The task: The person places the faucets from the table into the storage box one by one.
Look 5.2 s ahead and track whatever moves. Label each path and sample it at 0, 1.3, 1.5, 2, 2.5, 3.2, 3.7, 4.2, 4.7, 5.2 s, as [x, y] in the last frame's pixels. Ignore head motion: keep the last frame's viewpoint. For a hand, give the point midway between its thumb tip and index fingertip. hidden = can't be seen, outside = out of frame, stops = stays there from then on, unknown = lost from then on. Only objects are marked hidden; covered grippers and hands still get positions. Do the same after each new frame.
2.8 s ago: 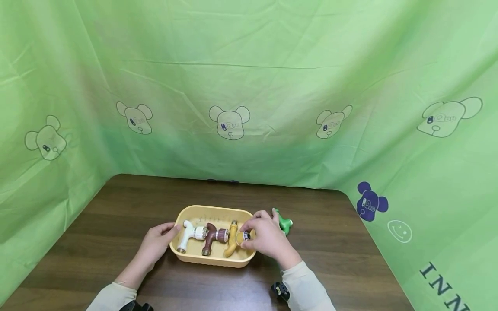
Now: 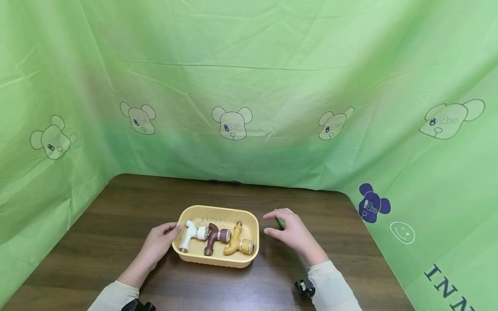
right hand: [278, 224] [289, 219] [289, 220] [294, 219] [297, 218] [301, 219] [302, 221] [302, 223] stops

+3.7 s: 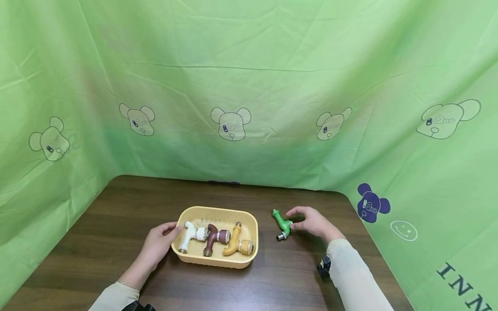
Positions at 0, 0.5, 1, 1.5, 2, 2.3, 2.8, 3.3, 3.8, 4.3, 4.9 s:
green faucet: [285, 225] [285, 225] [285, 226] [283, 227] [283, 226] [283, 224] [282, 220] [277, 217] [273, 216] [269, 214] [265, 214]
right hand: [301, 221] [301, 224] [301, 226] [299, 227] [301, 227] [301, 224] [299, 220] [294, 219] [291, 218] [288, 216] [283, 216]

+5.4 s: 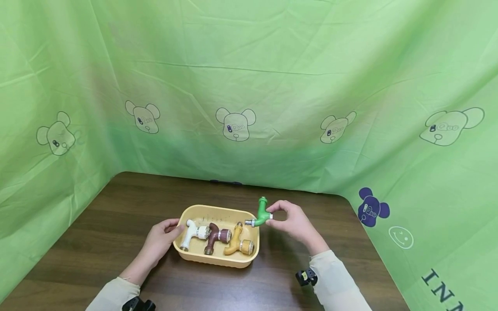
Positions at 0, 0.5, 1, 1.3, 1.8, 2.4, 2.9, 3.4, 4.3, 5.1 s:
green faucet: [263, 214] [257, 216] [250, 216] [246, 216] [239, 216] [235, 218] [228, 221] [225, 223] [219, 226] [215, 229]
right hand: [280, 217] [274, 218] [267, 218] [263, 219] [256, 219] [252, 221] [245, 223] [241, 225] [236, 228] [232, 232]

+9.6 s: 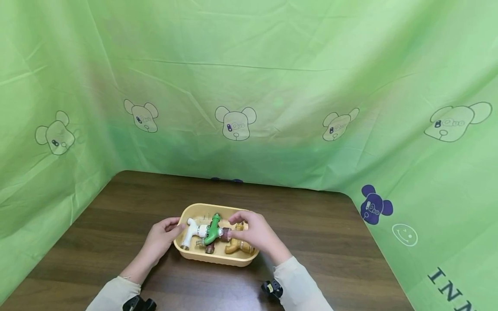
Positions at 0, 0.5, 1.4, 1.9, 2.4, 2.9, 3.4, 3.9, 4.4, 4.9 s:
right hand: [242, 227] [245, 227] [255, 226] [261, 226] [266, 227] [271, 226] [276, 225] [279, 225] [280, 224] unknown

